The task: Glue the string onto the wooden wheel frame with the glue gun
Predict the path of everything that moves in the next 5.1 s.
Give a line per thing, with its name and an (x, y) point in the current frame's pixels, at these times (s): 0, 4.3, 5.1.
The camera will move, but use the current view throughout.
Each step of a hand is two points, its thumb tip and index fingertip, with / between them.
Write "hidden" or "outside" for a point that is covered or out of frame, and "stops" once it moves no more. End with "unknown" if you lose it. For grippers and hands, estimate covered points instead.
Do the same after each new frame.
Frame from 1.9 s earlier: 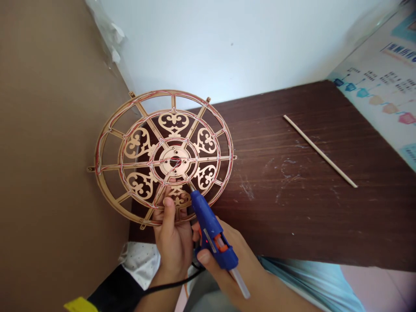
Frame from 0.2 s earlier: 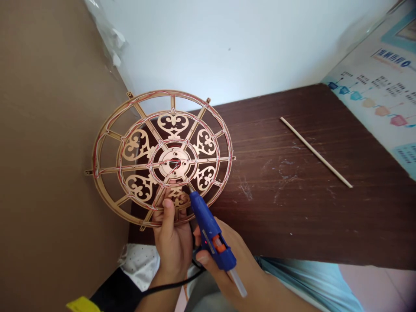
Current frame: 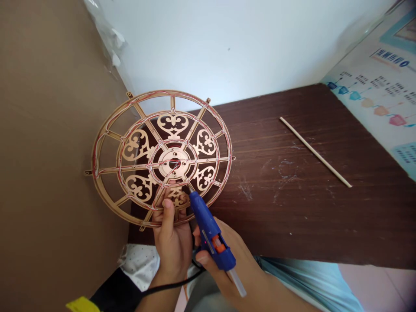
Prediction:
round wooden wheel frame with string: (174, 162) (187, 167) (186, 167)
blue hot glue gun: (211, 233) hidden (216, 243)
left hand: (167, 196)/(161, 185) (182, 199)/(176, 194) unknown

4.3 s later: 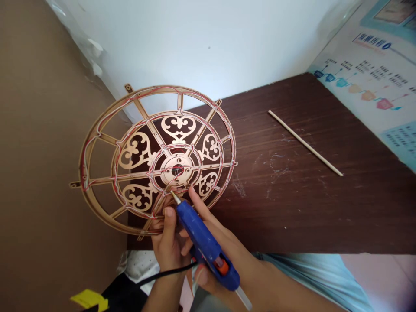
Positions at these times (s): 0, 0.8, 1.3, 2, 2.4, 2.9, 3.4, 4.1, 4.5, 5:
round wooden wheel frame with string: (177, 170) (177, 169) (176, 169) (178, 169) (175, 168) (159, 166) (162, 162) (221, 188) (226, 191) (236, 194)
blue hot glue gun: hidden (207, 243) (207, 244) (211, 254) (217, 247) (235, 222) (216, 218) (228, 220) stops

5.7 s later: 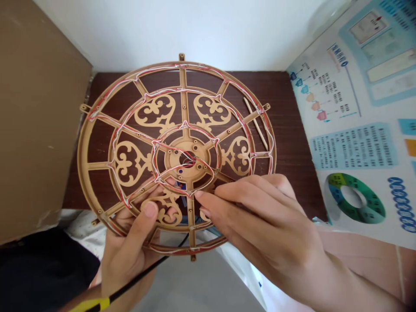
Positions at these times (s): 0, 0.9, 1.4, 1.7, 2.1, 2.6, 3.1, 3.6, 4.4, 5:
round wooden wheel frame with string: (187, 158) (184, 155) (186, 159) (187, 162) (187, 163) (187, 162) (185, 163) (187, 165) (194, 172) (197, 174)
left hand: (154, 196)/(144, 175) (153, 188)/(151, 165) (155, 199)/(141, 169) (159, 197)/(151, 168) (158, 198)/(156, 182) (154, 195)/(157, 174) (153, 198)/(151, 171) (156, 200)/(151, 171) (164, 205)/(167, 189) (167, 206)/(169, 189)
right hand: (221, 207)/(199, 205) (218, 210)/(200, 207) (224, 215)/(196, 204) (220, 217)/(195, 207) (216, 212)/(195, 210) (218, 212)/(198, 208) (221, 216)/(195, 208) (211, 211)/(194, 213) (194, 196)/(209, 200) (198, 198)/(213, 206)

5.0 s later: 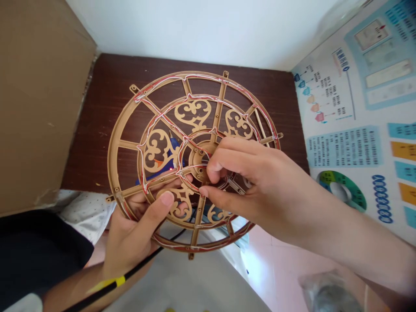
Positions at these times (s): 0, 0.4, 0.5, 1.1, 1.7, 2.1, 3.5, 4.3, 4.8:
round wooden wheel frame with string: (205, 159) (202, 159) (201, 159) (203, 158) (202, 158) (200, 154) (194, 144) (225, 140) (225, 140)
left hand: (176, 187)/(176, 174) (174, 187)/(174, 172) (174, 188)/(174, 173) (169, 184)/(174, 174) (167, 185)/(170, 173) (166, 189)/(165, 172) (168, 168)/(169, 158) (215, 178)/(215, 157) (230, 180)/(221, 160)
right hand: (206, 181)/(221, 188) (204, 182)/(216, 190) (202, 182)/(214, 191) (206, 214)/(188, 199) (204, 216)/(185, 197) (193, 222)/(181, 194) (181, 219)/(190, 165) (212, 198)/(220, 158) (218, 197)/(222, 160)

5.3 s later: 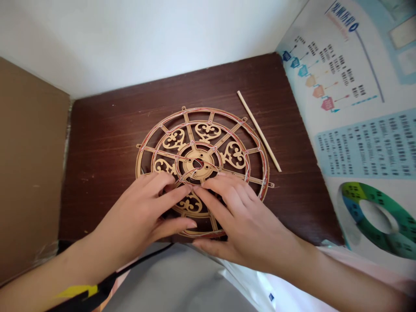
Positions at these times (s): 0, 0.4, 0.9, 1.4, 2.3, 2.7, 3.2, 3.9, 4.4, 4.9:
left hand: (191, 221)/(191, 190) (193, 221)/(192, 191) (194, 219)/(193, 190) (196, 213)/(195, 191) (194, 213)/(194, 193) (197, 216)/(194, 194) (192, 215)/(194, 197) (218, 272)/(210, 261) (199, 273)/(197, 298) (179, 257)/(197, 262)
right hand: (192, 241)/(194, 190) (191, 241)/(194, 188) (221, 208)/(219, 192) (230, 215)/(236, 217) (201, 214)/(209, 211) (210, 205)/(218, 204) (236, 209)/(248, 217) (234, 248)/(225, 256) (254, 299)/(187, 289) (256, 308)/(194, 275)

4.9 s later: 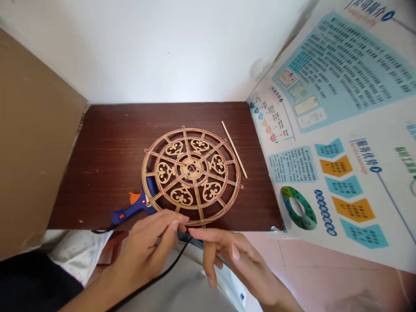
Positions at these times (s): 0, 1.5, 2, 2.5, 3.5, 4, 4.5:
round wooden wheel frame with string: (191, 168) (191, 168) (191, 168) (191, 168) (151, 155) (147, 157) hidden
right hand: (225, 242)/(187, 233) (228, 178)/(233, 183) (209, 221)/(208, 195) (198, 223)/(194, 216) (132, 199)/(130, 173) (122, 202)/(124, 179) (120, 209)/(124, 184)

